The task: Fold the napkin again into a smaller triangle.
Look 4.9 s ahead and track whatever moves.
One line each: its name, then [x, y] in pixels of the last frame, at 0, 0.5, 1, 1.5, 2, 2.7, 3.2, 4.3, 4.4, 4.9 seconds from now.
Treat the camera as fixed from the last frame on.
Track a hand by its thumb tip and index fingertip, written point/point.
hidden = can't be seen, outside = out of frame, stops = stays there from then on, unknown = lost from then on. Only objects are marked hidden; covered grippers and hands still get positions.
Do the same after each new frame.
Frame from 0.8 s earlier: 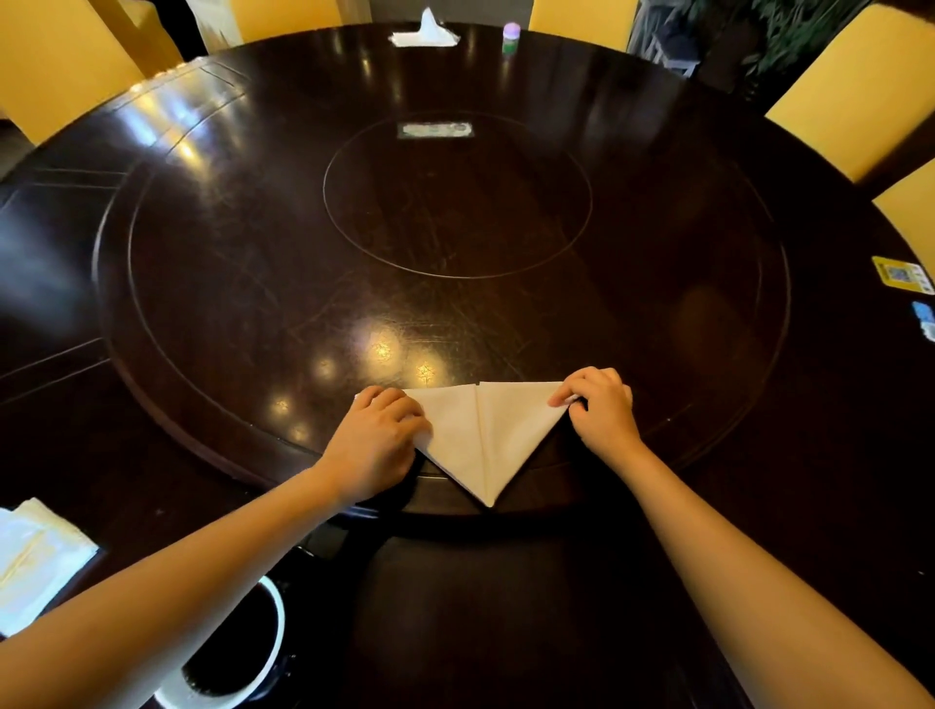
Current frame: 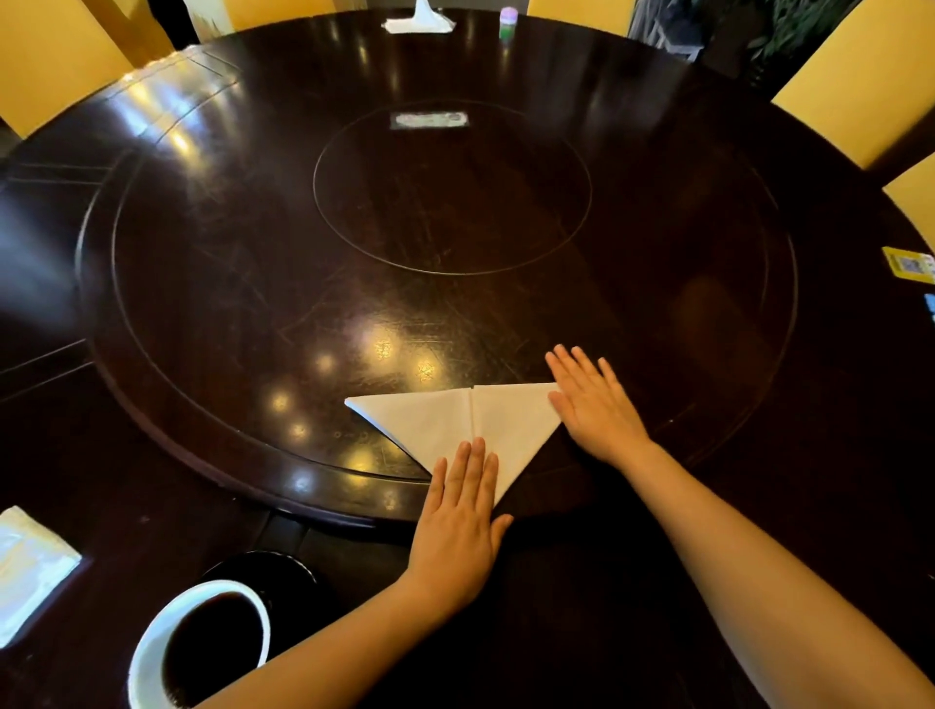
white cloth napkin: [470, 424] [462, 426] [459, 428] [469, 428] [469, 428] [467, 428] [464, 423] [450, 433] [456, 435] [533, 534]
left hand: [509, 509]/[490, 448] [439, 421]/[426, 378] [384, 407]/[371, 366] [359, 398]/[371, 392] [365, 408]/[369, 406] [455, 398]/[469, 392] [467, 393]/[491, 363] [401, 424]/[406, 443] [402, 426]/[411, 443] [467, 520]/[468, 530]
right hand: [553, 393]/[554, 353] [470, 452]/[475, 402] [463, 465]/[472, 406] [470, 515]/[480, 485] [473, 516]/[479, 508] [469, 425]/[502, 395] [473, 407]/[494, 381] [505, 464]/[504, 431] [522, 467]/[518, 441] [615, 576]/[625, 570]

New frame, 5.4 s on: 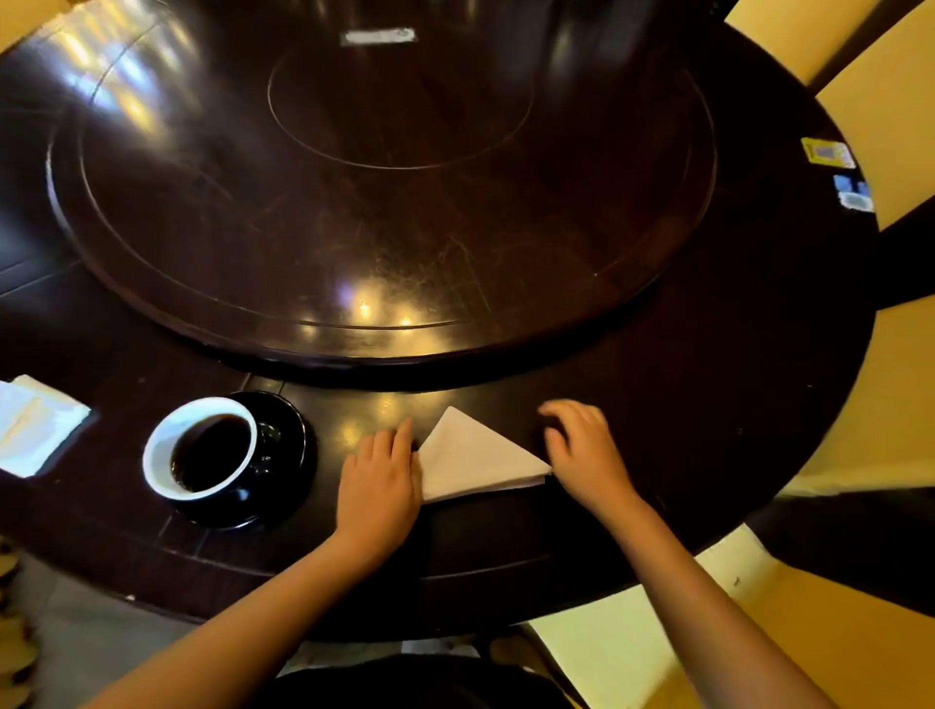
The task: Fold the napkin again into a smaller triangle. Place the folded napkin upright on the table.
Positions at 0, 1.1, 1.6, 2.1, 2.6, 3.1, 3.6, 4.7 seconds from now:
white cloth napkin: [467, 459] [466, 467] [466, 459] [516, 427] [386, 434] [352, 455] [341, 476] [354, 484]
left hand: [418, 453]/[410, 430] [449, 427]/[441, 416] [461, 416]/[454, 422] [446, 454]/[445, 486] [405, 455]/[408, 458] [345, 505]/[347, 468] [308, 563]/[306, 552] [328, 570]/[321, 580]
right hand: [551, 434]/[542, 414] [513, 461]/[525, 419] [492, 460]/[489, 467] [550, 421]/[540, 439] [391, 551]/[381, 503] [379, 444]/[359, 425] [376, 445]/[368, 450] [350, 412]/[359, 420]

